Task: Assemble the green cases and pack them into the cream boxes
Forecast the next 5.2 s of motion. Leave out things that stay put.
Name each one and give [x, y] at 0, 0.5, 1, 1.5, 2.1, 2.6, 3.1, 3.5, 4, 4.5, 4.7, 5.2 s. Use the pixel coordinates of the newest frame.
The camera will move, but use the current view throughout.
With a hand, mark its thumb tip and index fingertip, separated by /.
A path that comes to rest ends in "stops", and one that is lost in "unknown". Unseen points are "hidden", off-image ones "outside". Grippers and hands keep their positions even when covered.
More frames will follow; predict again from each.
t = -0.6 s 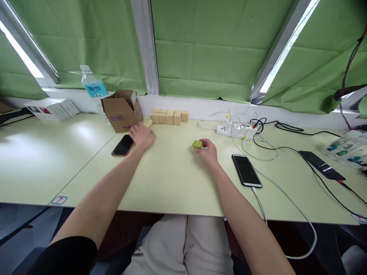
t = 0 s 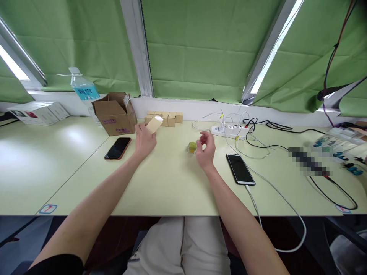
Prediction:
small cream cardboard box: [154, 125] [180, 143] [176, 147] [182, 144] [181, 144] [179, 146] [183, 144] [180, 145] [177, 145] [177, 146] [176, 145] [169, 139]
left hand: [159, 130]/[148, 126] [181, 151]/[180, 139] [178, 148]/[178, 139] [177, 154]/[180, 137] [179, 148]/[178, 137] unknown
right hand: [197, 141]/[199, 133] [180, 146]/[185, 135] [181, 152]/[180, 140] [183, 146]/[187, 137] [181, 148]/[185, 137] [179, 150]/[183, 139] [182, 146]/[187, 137] [181, 148]/[184, 138] [180, 151]/[181, 139] [178, 150]/[181, 141] [178, 149]/[180, 141] [186, 150]/[186, 133]

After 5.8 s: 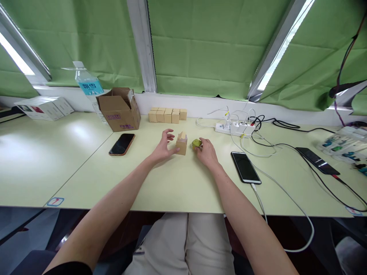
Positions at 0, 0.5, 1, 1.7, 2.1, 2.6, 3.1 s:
small cream cardboard box: [181, 146] [182, 144] [186, 145] [187, 149] stops
small green case: [196, 144] [198, 141] [193, 141] [189, 145] [187, 146] [187, 147] [187, 149]
left hand: [180, 150]/[174, 133] [183, 149]/[179, 138] [185, 153]/[190, 144] [184, 153]/[183, 142] stops
right hand: [197, 148]/[197, 141] [197, 145]/[198, 139] [187, 148]/[192, 134] [192, 151]/[187, 140] [190, 148]/[187, 146] [192, 144]/[188, 146] [190, 145]/[194, 135]

